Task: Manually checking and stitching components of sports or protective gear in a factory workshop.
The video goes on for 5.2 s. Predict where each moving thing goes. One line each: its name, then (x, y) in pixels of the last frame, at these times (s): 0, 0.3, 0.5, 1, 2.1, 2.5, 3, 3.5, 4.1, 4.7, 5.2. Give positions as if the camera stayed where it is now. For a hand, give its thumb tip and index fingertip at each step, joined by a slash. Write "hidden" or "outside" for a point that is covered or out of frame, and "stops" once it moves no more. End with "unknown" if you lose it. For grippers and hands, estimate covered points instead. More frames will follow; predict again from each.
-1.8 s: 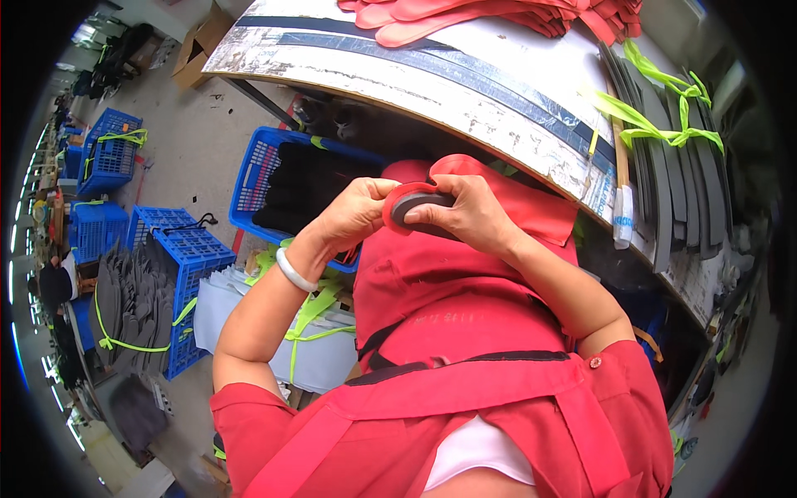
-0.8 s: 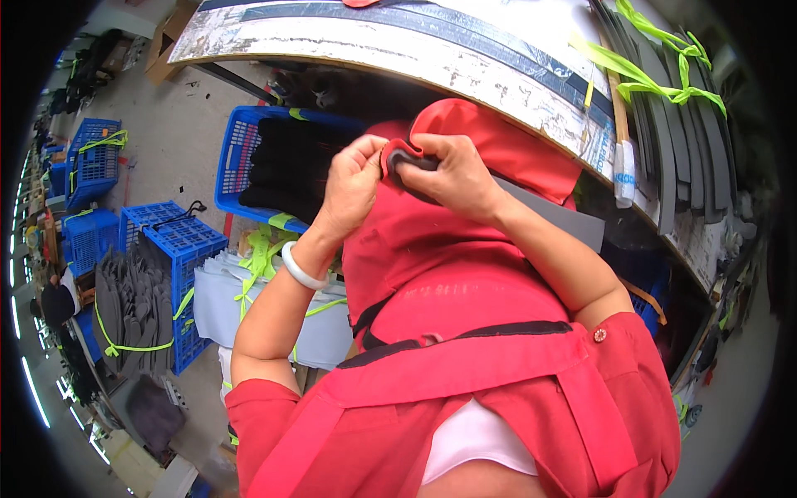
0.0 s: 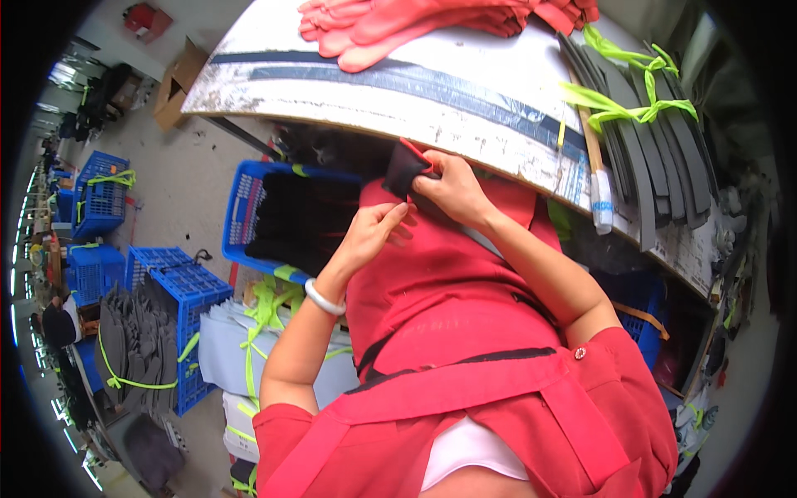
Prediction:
black and red fabric strap sleeve: (405, 168) (309, 153) (306, 151) (365, 172) (341, 178) (327, 172) (338, 170) (340, 164) (344, 163) (351, 167) (350, 166)
gray foam padding strip: (483, 239) (482, 274) (479, 251) (479, 260) (482, 270) (479, 267) (476, 272) (459, 261) (421, 230) (420, 231) (404, 220)
left hand: (405, 211)/(412, 217) (347, 163)/(366, 112) (381, 154)/(411, 140) (378, 170)/(394, 162) (393, 177)/(403, 170) (391, 172)/(399, 167) (385, 174)/(400, 171) (389, 173)/(402, 168) (392, 171)/(400, 164) (393, 175)/(397, 167) (393, 176)/(397, 170)
right hand: (419, 183)/(413, 174) (372, 187)/(379, 147) (391, 157)/(402, 103) (402, 189)/(394, 148) (421, 230)/(400, 208) (414, 223)/(396, 206) (429, 239)/(406, 218) (415, 224)/(395, 201) (419, 224)/(401, 202) (426, 236)/(405, 207) (414, 227)/(399, 207)

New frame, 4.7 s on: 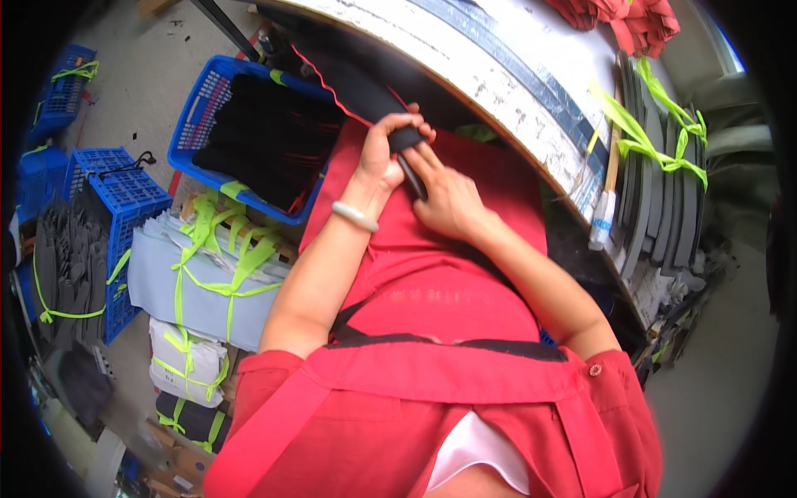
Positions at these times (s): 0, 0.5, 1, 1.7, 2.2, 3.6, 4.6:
black and red fabric strap sleeve: (357, 87) (356, 85) (365, 92) (368, 91) (374, 89) (375, 91) (348, 84)
gray foam padding strip: (417, 184) (400, 165) (418, 184) (413, 177) (401, 158) (411, 177) (405, 195)
left hand: (405, 112)/(411, 104) (405, 112)/(409, 108) (401, 108)/(412, 107) (400, 106)/(412, 107) (402, 104)/(420, 107) (404, 112)/(419, 112) (400, 127)/(405, 120)
right hand: (423, 191)/(407, 151) (410, 176)/(398, 148) (425, 193)/(410, 162) (421, 189)/(410, 159) (417, 177)/(398, 140) (433, 185)/(407, 147) (424, 190)/(402, 172)

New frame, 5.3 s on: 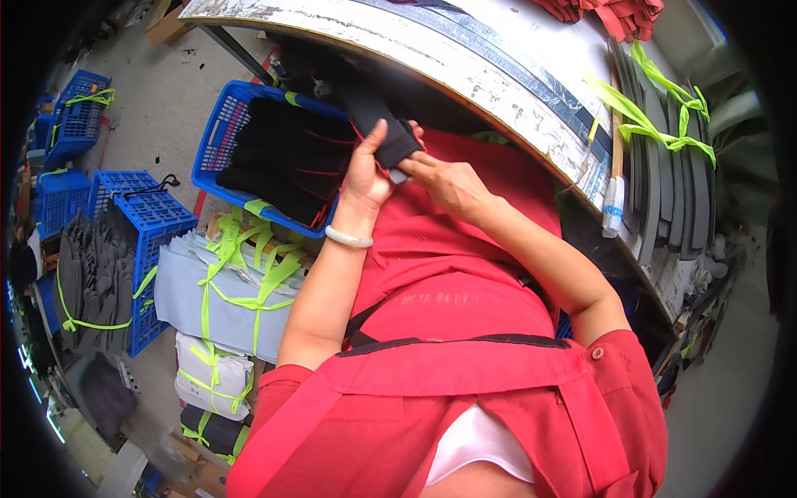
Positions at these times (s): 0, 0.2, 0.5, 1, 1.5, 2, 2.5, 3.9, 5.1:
black and red fabric strap sleeve: (364, 102) (343, 91) (348, 93) (313, 122) (452, 60) (373, 68) (322, 113) (338, 94) (336, 168)
left hand: (387, 124)/(409, 123) (391, 129)/(402, 123) (391, 132)/(401, 124) (367, 159)/(372, 149) (446, 228)/(445, 253) (397, 151)/(403, 147) (375, 142)/(387, 139) (398, 176)/(405, 172) (250, 125)/(256, 120)
right hand: (416, 179)/(403, 163) (409, 175)/(398, 164) (409, 170)/(396, 164) (415, 185)/(404, 172) (443, 52)/(425, 62) (406, 124)/(403, 122) (423, 167)/(418, 159) (416, 156)/(423, 163) (440, 200)/(448, 199)

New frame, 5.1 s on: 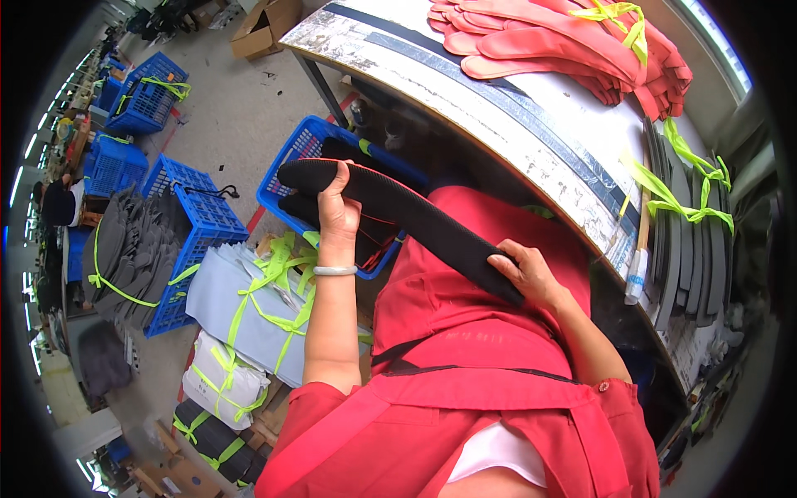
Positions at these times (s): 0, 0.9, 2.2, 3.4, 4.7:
black and red fabric strap sleeve: (411, 214) (480, 215) (428, 300) (442, 296) (419, 278)
thin metal pick with yellow grip: (625, 204) (625, 204) (625, 204) (627, 214) (544, 277)
left hand: (344, 161)/(348, 158) (415, 138)/(415, 135) (480, 232)/(480, 237) (489, 240)/(486, 239) (481, 283)/(486, 274)
right hand: (492, 256)/(498, 257) (503, 228)/(507, 221) (481, 195)/(477, 211) (625, 196)/(629, 194) (510, 275)/(505, 269)

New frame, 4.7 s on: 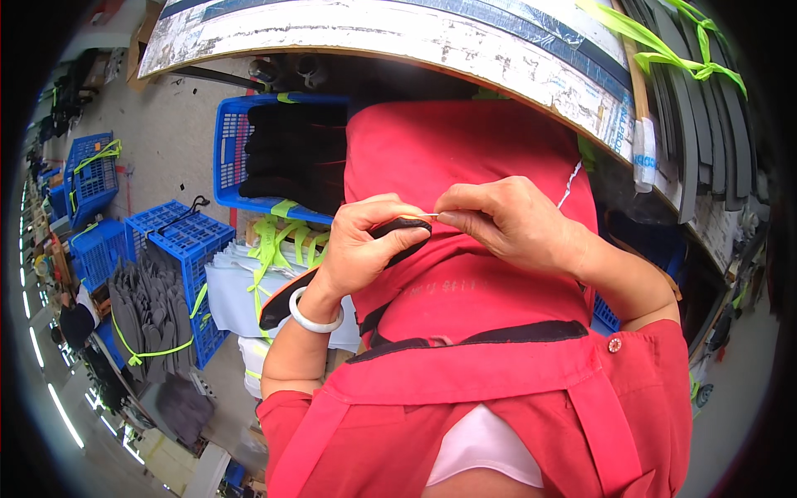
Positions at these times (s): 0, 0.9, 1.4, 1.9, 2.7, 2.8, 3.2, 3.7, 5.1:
black and red fabric strap sleeve: (342, 264) (344, 266) (369, 275) (374, 281) (373, 280) (373, 281) (374, 282) (378, 260) (270, 154)
thin metal pick with yellow grip: (498, 214) (499, 213) (493, 223) (486, 228) (481, 226) (482, 228) (484, 229) (560, 129) (595, 84)
left hand: (422, 236)/(425, 222) (422, 234)/(427, 221) (406, 231)/(413, 219) (407, 217)/(412, 207) (393, 203)/(400, 193) (390, 204)/(399, 194) (397, 204)/(402, 196) (408, 185)/(409, 150) (397, 232)/(396, 221)
right hand: (452, 220)/(445, 210) (448, 215)/(448, 215) (443, 222)/(443, 221) (430, 210)/(425, 228) (422, 211)/(415, 225) (424, 212)/(416, 225) (423, 209)/(418, 223) (513, 93)/(509, 87) (376, 177)/(379, 181)

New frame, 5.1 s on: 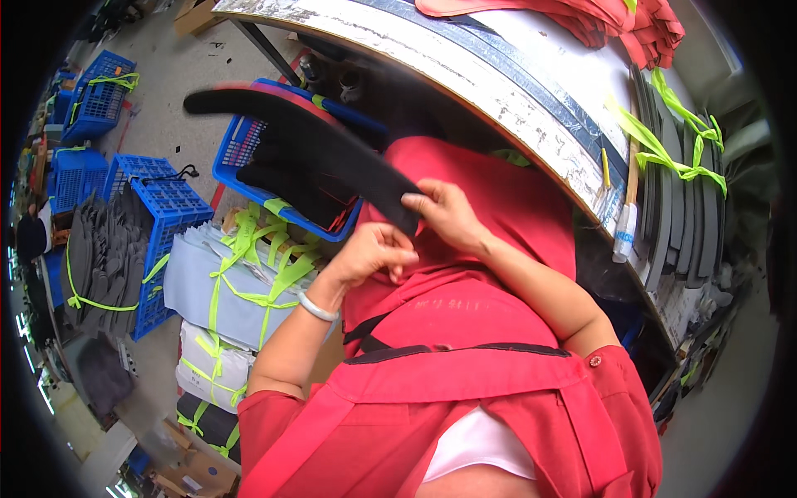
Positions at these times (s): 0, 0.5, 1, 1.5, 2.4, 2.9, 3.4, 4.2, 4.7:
black and red fabric strap sleeve: (318, 137) (321, 125) (323, 143) (319, 146) (330, 150) (336, 146) (337, 156) (364, 196) (376, 217)
left hand: (409, 249)/(409, 240) (387, 190)/(392, 185) (398, 190)/(398, 177) (352, 151)/(375, 144) (374, 156)/(394, 151) (391, 162)/(407, 160) (395, 172)/(410, 170) (225, 175)/(238, 170) (244, 176)/(255, 175)
right hand: (407, 194)/(406, 200) (402, 215)/(405, 204) (413, 190)/(417, 192) (424, 176)/(421, 169) (425, 178)/(416, 169) (438, 178)/(429, 161) (433, 193)/(422, 179) (447, 212)/(442, 199) (468, 246)/(462, 235)

